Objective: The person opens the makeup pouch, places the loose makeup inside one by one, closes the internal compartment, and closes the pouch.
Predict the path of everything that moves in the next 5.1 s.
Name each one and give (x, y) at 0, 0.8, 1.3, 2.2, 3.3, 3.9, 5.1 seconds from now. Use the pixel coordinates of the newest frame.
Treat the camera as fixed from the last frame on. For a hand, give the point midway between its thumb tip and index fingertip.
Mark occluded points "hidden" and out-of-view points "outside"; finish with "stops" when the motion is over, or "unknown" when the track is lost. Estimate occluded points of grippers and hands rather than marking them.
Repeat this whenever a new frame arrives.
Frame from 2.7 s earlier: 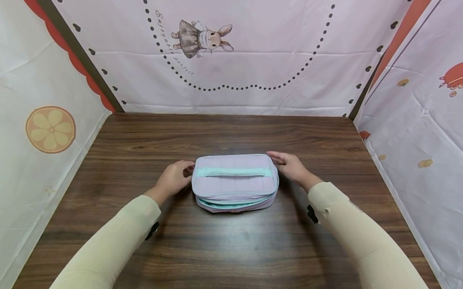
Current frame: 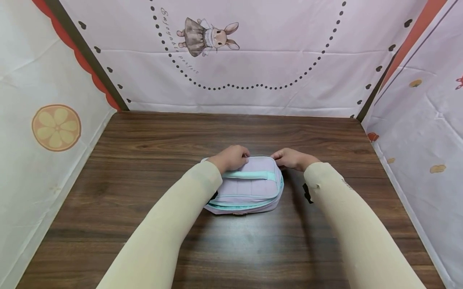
left hand: (246, 159) (244, 164) (231, 161) (227, 155) (225, 147) (206, 153) (222, 146)
right hand: (266, 166) (269, 164) (270, 159) (266, 153) (266, 153) (260, 154) (258, 153)

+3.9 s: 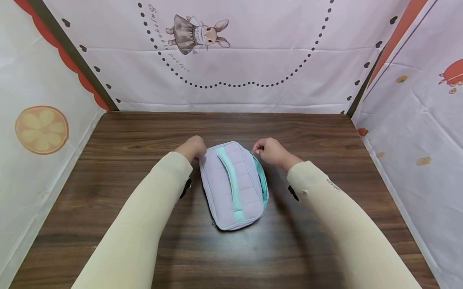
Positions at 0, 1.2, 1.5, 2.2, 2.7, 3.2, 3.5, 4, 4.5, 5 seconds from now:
lilac makeup pouch with mint handle: (233, 185) (235, 182) (232, 176) (228, 177) (229, 176) (227, 173) (224, 172) (223, 175) (223, 174) (221, 179)
left hand: (199, 152) (214, 145) (203, 147) (201, 155) (228, 155) (221, 152) (211, 151) (215, 150) (237, 140) (227, 140)

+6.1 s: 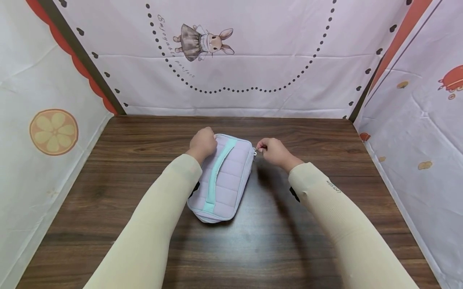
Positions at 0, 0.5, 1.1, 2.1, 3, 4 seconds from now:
lilac makeup pouch with mint handle: (221, 178) (226, 178) (225, 179) (225, 180) (238, 174) hidden
left hand: (210, 135) (211, 139) (211, 139) (209, 141) (201, 153) unknown
right hand: (257, 151) (256, 145) (250, 150) (245, 194) (260, 164) unknown

